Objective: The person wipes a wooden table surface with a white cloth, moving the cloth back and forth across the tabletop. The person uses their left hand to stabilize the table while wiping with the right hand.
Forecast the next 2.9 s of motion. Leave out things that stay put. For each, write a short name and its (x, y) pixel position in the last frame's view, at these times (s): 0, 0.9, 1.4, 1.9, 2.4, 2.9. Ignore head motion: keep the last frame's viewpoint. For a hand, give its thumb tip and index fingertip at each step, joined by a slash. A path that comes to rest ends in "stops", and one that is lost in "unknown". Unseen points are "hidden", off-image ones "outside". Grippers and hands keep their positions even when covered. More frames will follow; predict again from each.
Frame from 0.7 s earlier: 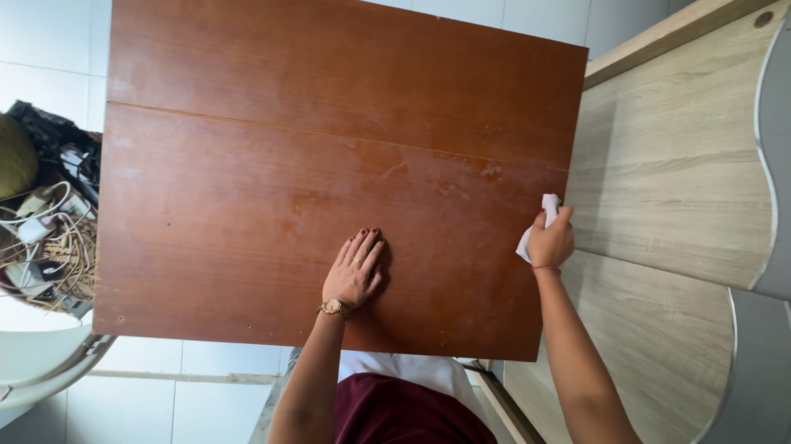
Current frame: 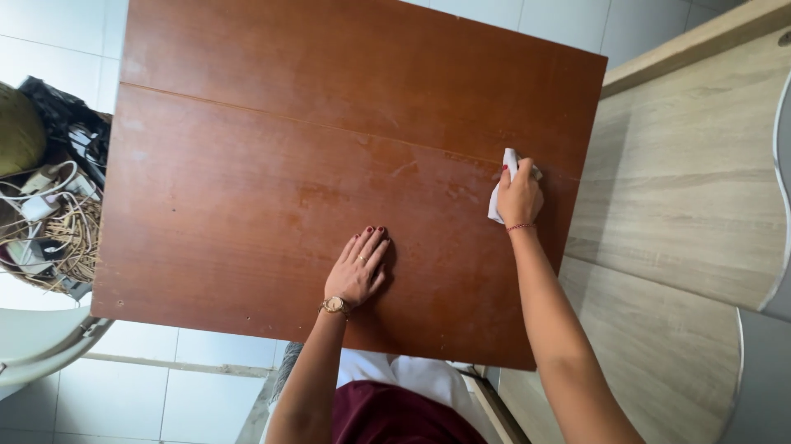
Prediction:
white cloth: (507, 183) (448, 198) (428, 238) (404, 294) (385, 166) (327, 294)
left hand: (385, 267)/(388, 241) (382, 267)/(388, 243) (378, 264)/(386, 240) (372, 264)/(383, 237) (285, 252)/(284, 225) (241, 260)/(242, 234)
right hand: (506, 168)/(518, 166) (442, 199)/(452, 191) (420, 242)/(430, 232) (394, 306)/(395, 294) (376, 163)/(384, 148) (326, 309)/(320, 296)

